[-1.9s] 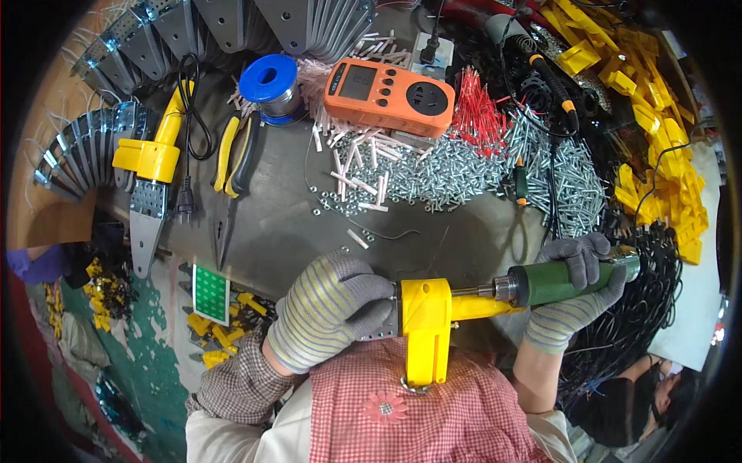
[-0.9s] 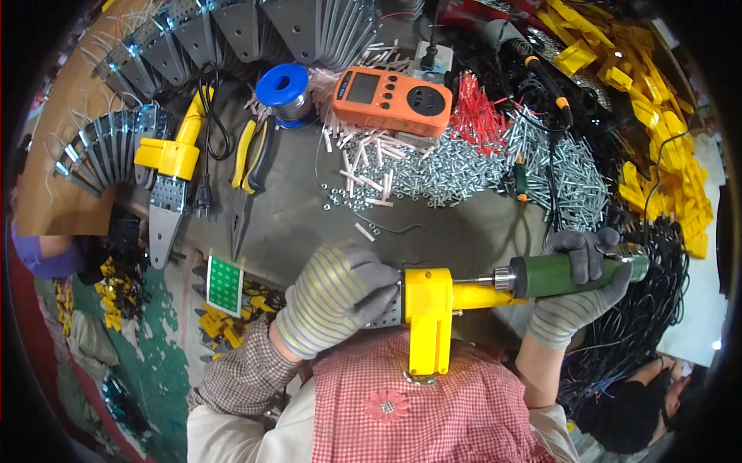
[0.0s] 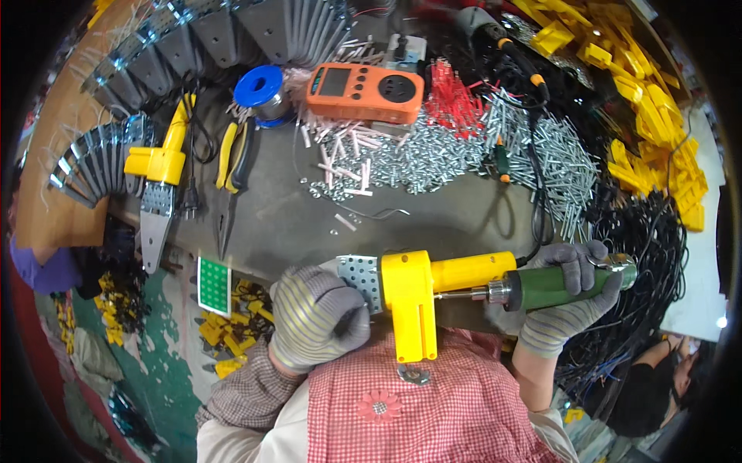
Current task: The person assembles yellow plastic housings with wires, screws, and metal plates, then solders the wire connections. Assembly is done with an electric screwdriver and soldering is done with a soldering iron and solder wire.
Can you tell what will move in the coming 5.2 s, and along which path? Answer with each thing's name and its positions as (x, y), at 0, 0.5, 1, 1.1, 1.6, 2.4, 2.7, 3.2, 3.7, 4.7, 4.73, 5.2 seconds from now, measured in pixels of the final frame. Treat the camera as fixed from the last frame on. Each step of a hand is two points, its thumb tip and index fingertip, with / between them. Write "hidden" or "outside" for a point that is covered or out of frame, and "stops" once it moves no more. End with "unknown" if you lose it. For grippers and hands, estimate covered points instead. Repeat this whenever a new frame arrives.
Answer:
green electric screwdriver: (550, 286) (543, 283) (539, 280) (538, 278) (533, 276) (534, 278) (595, 221) (584, 200) stops
assembled yellow pipe welder with metal plate: (407, 286) (409, 283) (411, 281) (412, 280) (404, 277) (400, 275) (389, 274) (392, 273) (344, 217) (320, 187) stops
left hand: (358, 307)/(354, 304) (374, 309)/(362, 300) (371, 310)/(366, 295) (370, 311)/(369, 295) (363, 313)/(362, 294) (360, 310)/(360, 297) (355, 310)/(355, 297) (321, 313)/(326, 252) (270, 238)/(262, 215) (326, 315)/(328, 301) stops
right hand: (623, 273)/(606, 255) (622, 271)/(601, 258) (618, 266)/(597, 252) (616, 264)/(595, 250) (612, 262)/(590, 248) (617, 263)/(594, 240) (604, 207)/(623, 175) (537, 125)/(554, 112) (478, 71)/(447, 54) (356, 246)/(331, 219) (351, 276)/(332, 253) (331, 321)/(329, 307)

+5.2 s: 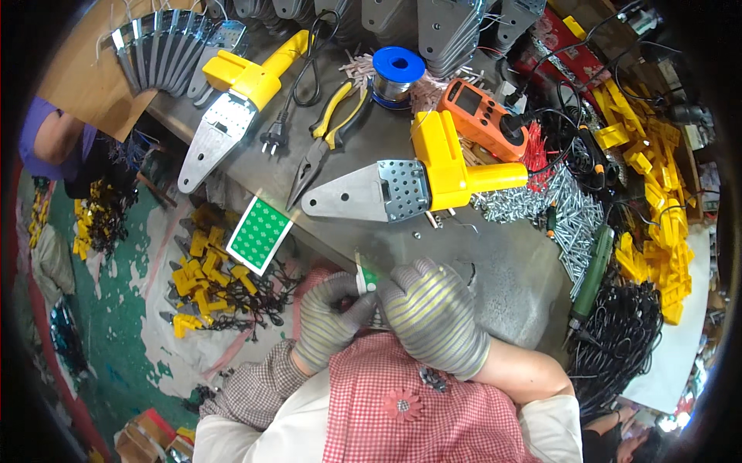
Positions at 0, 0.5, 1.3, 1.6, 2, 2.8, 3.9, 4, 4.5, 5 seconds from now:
assembled yellow pipe welder with metal plate: (445, 183) (445, 183) (439, 183) (445, 188) (289, 369) hidden hidden hidden hidden hidden
metal heating plate with white wires: hidden hidden hidden hidden hidden hidden (391, 265) (410, 272) (424, 265) (427, 283)
black plastic spacer ring: hidden hidden hidden hidden hidden hidden (533, 288) (529, 289) (545, 306) (507, 294)
left hand: (373, 299)/(373, 290) (360, 293)/(346, 275) (398, 225)/(396, 156) (390, 236)/(394, 164) (190, 293)/(201, 242) (136, 184)/(123, 167) (351, 259)/(381, 215) (391, 299)/(428, 244) (480, 310)/(486, 300) (443, 315)/(490, 258)
right hand: (389, 309)/(394, 295) (467, 195)/(475, 190) (512, 151)/(502, 136) (550, 125)/(546, 94) (488, 452)/(442, 447) (604, 183)/(611, 178) (522, 310)/(540, 291) (518, 312)/(543, 282) (528, 335)/(554, 279) (488, 318)/(534, 259)

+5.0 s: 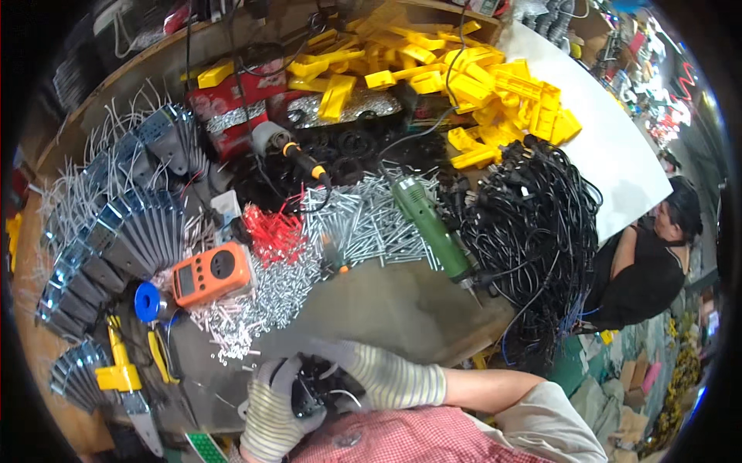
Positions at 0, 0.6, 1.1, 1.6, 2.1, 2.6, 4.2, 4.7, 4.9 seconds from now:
metal heating plate with white wires: (299, 399) (303, 397) (305, 395) (308, 393) (308, 393) (308, 393) (316, 395) (308, 395) (307, 392)
yellow plastic housing half: hidden hidden (425, 151) (284, 344) (299, 347) (289, 338) (359, 364) (339, 361) (337, 362)
long silver screws: hidden hidden hidden hidden (316, 312) (296, 337) hidden hidden hidden
left hand: (324, 412)/(298, 363) (347, 404)/(323, 351) (346, 403)/(307, 343) (281, 377)/(261, 354) (289, 380)/(265, 358) (281, 371)/(249, 347) (344, 406)/(319, 343) (336, 407)/(299, 344) (343, 402)/(304, 329)
right hand: (337, 400)/(310, 344) (453, 154)/(448, 150) (453, 173)/(446, 165) (384, 261)/(383, 247) (315, 332)/(314, 319) (312, 342)/(306, 329) (394, 375)/(373, 358) (362, 372)/(347, 355) (362, 372)/(351, 358)

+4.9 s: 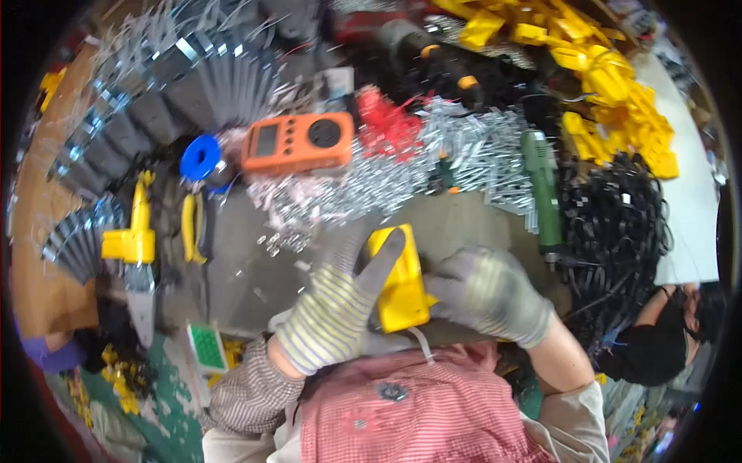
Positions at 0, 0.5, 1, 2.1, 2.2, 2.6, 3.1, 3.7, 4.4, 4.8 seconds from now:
green electric screwdriver: (544, 194) (540, 185) (542, 252) (520, 257) (522, 259) (520, 257) (519, 258) (517, 259) (535, 293) (528, 296)
metal heating plate with white wires: (362, 315) (361, 315) (357, 314) (335, 317) (335, 317) (345, 318) (346, 320) (347, 322) (326, 315) (333, 310)
left hand: (401, 337)/(402, 238) (402, 338)/(409, 240) (399, 338)/(410, 241) (270, 257)/(263, 248) (280, 260)/(275, 251) (362, 309)/(352, 302) (363, 314)/(359, 294) (365, 314)/(368, 295) (252, 248)/(248, 243) (343, 328)/(343, 323)
right hand: (436, 309)/(432, 289) (537, 207)/(555, 169) (594, 231)/(572, 211) (566, 236)/(553, 213) (567, 236)/(555, 214) (566, 236)/(555, 219) unknown

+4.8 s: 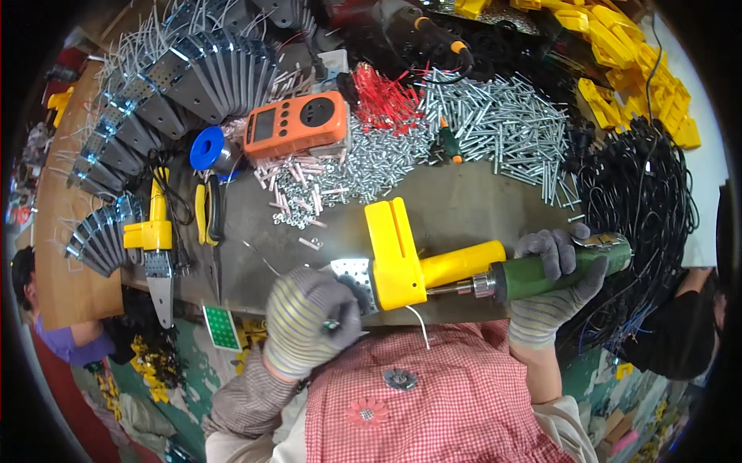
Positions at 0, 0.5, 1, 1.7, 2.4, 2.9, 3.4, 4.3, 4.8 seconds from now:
green electric screwdriver: (543, 272) (538, 269) (536, 270) (535, 270) (568, 109) (553, 142) stops
metal heating plate with white wires: (343, 286) (342, 283) (342, 284) (336, 283) (349, 280) (345, 293) (322, 294) (271, 282) (271, 282)
yellow plastic housing half: (400, 270) (403, 270) (402, 270) (396, 272) (413, 274) (409, 276) (388, 302) (368, 311) (368, 311)
black power cord with stripped ends: hidden hidden hidden hidden hidden (708, 148) (514, 181) (501, 199) (483, 199)
left hand: (345, 302)/(343, 295) (371, 312)/(366, 304) (371, 314)/(367, 299) (365, 320)/(367, 310) (370, 321)/(370, 307) (352, 310)/(347, 279) (336, 315)/(340, 300) (307, 252)/(311, 240) (305, 247)/(314, 234)
right hand: (611, 261)/(588, 237) (600, 254)/(578, 235) (597, 253)/(576, 236) (595, 260)/(572, 235) (565, 98)/(570, 83) (711, 197)/(716, 168) (526, 115)/(529, 94) (485, 323)/(486, 306) (406, 273)/(402, 258)

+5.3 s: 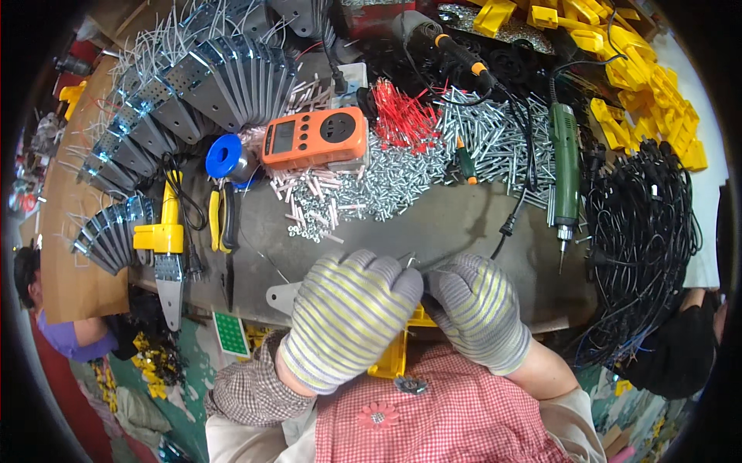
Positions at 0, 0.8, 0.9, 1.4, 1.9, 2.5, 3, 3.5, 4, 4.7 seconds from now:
black power cord with stripped ends: (508, 226) (500, 222) (493, 223) (494, 223) (489, 223) (501, 229) (493, 231) (506, 236) (493, 230) (484, 228)
left hand: (400, 297)/(403, 277) (414, 298)/(411, 287) (412, 298)/(409, 289) (405, 301)/(410, 284) (395, 305)/(394, 290) (416, 315)/(407, 298) (368, 285)/(358, 279) (335, 245)/(335, 235) (390, 302)/(386, 288) (408, 323)/(405, 310)
right hand: (429, 303)/(425, 283) (441, 292)/(447, 279) (433, 296)/(438, 280) (425, 303)/(435, 292) (427, 309)/(431, 298) (446, 305)/(447, 268) (425, 309)/(414, 289) (433, 301)/(427, 287) (422, 310)/(424, 297) (429, 312)/(416, 280)

